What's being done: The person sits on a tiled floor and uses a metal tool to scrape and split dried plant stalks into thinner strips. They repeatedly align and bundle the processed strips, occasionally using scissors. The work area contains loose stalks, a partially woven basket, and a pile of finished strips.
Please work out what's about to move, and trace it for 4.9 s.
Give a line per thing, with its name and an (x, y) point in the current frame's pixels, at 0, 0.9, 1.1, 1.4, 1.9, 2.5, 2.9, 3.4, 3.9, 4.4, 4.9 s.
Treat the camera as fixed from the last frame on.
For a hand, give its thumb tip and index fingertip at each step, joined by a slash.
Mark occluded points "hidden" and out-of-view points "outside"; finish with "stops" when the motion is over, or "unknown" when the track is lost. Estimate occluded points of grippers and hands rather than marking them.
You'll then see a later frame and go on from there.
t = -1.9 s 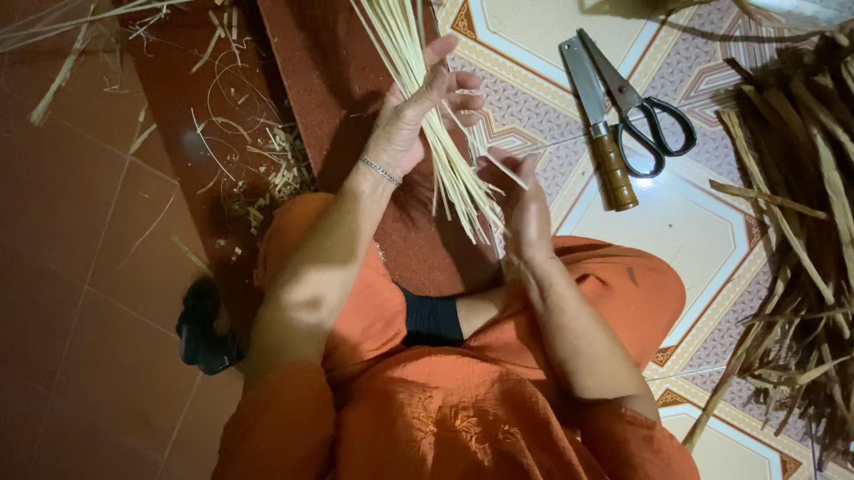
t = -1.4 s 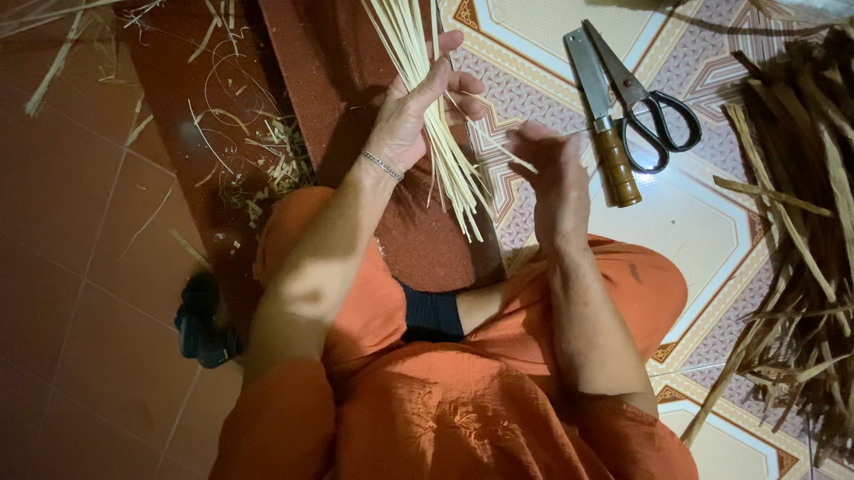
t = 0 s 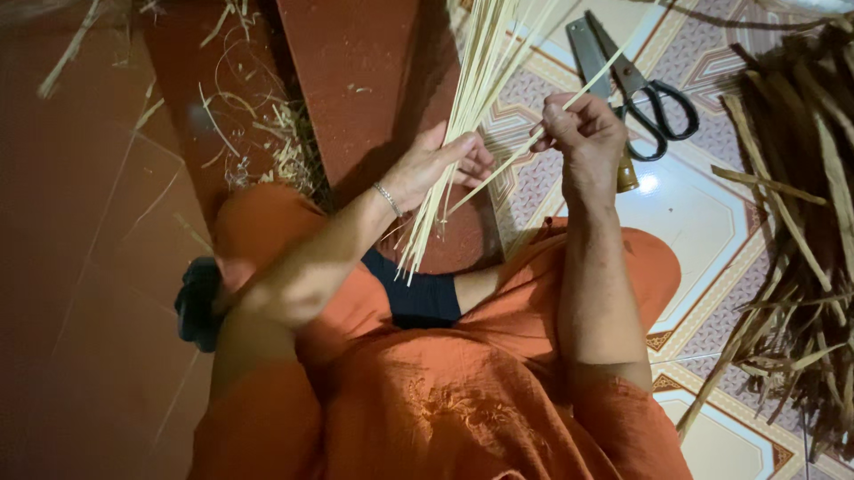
loose bunch of pale strips: (470, 107) (563, 109) (597, 120) (662, 135) (674, 119) (708, 137) (693, 147) (710, 149) (795, 147) outside outside
left hand: (472, 136)/(479, 142) (453, 170)/(448, 154) (446, 156)/(455, 141) (425, 124)/(419, 134) (439, 150)/(421, 149) (468, 157)/(463, 175) (455, 156)/(467, 156) (466, 136)/(458, 63) (602, 176)/(607, 156) (496, 44)/(493, 69) (454, 27)/(463, 59)
right hand: (551, 106)/(552, 103) (581, 70)/(562, 40) (657, 66)/(629, 73) (744, 103)/(693, 136) (708, 90)/(684, 82) (799, 114)/(801, 83) (791, 121)/(785, 92) (754, 128)/(730, 113) (807, 119)/(773, 98) outside outside

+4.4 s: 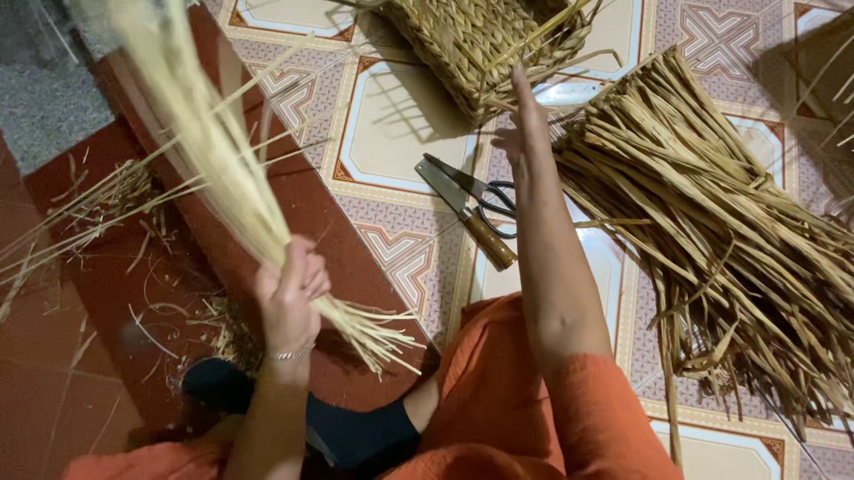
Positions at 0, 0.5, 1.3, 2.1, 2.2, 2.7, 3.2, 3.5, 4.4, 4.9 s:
loose bunch of pale strips: (233, 187) (201, 185) (228, 194) (275, 189) (293, 191) (273, 202) (275, 202) (281, 206) (279, 194) (270, 196)
partially woven basket: (480, 43) (473, 25) (716, 66) (692, 115) stops
knotted bundle of pale strips: hidden hidden (470, 8) (470, 8) (470, 8) (470, 8) outside outside (386, 89) (328, 139)
thick tied bundle of pale strips: hidden hidden outside outside outside outside outside outside (461, 52) (460, 54)
slim bundle of tan strips: hidden hidden outside outside outside outside outside (289, 7) (302, 104) hidden
left hand: (301, 246)/(311, 261) (270, 243)/(289, 259) (290, 251)/(305, 254) (303, 253)/(317, 255) (311, 248)/(322, 250) (295, 263)/(307, 266) (292, 261)/(312, 266) (302, 262)/(311, 267) (293, 260)/(313, 257) (284, 258)/(305, 256)
right hand: (517, 67)/(521, 78) (491, 36)/(503, 31) (779, 132)/(772, 122) (669, 218)/(689, 205) (579, 176)/(590, 158) (445, 24)/outside outside (498, 35)/(513, 44) (450, 190)/(469, 177) (381, 208)/(388, 205)

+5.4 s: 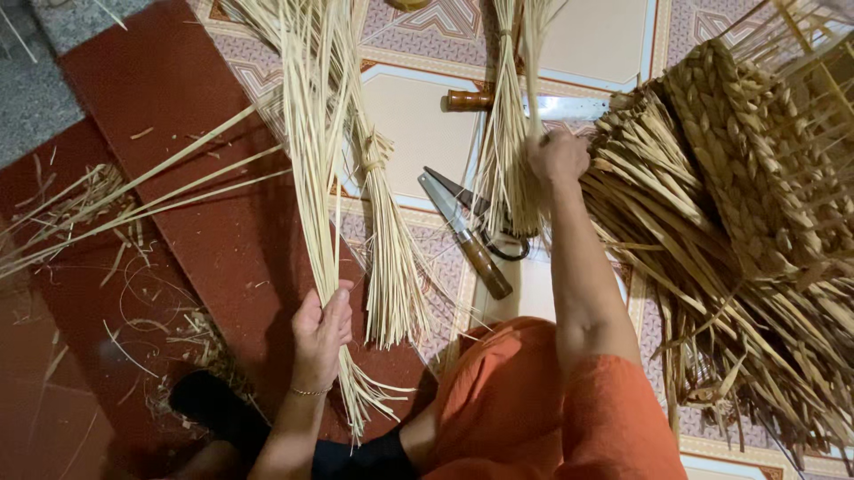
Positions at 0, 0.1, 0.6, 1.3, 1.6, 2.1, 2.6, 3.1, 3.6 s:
loose bunch of pale strips: (316, 213) (314, 212) (304, 216) (315, 223) (318, 249) (319, 177) (365, 163) (362, 180) (332, 230)
thick tied bundle of pale strips: (507, 67) (507, 67) (507, 67) (527, 107) (470, 181) (390, 141) (397, 144) (394, 157) (395, 214)
small tied bundle of thin strips: (535, 93) (555, 98) (557, 126) stops
left hand: (341, 293)/(350, 287) (339, 291)/(348, 286) (336, 294)/(347, 291) (328, 254)/(347, 251) (311, 205)/(327, 207) (337, 223)/(349, 213) (377, 228)/(363, 208) (374, 226)/(372, 214) (323, 199)/(340, 194)
right hand: (538, 133)/(553, 139) (554, 131)/(561, 142) (496, 105)/(524, 102) (534, 77)/(517, 71) (477, 158)/(461, 146) (389, 246)/(380, 233) (387, 258)/(373, 234) (389, 255)/(380, 235) (394, 227)/(385, 219)

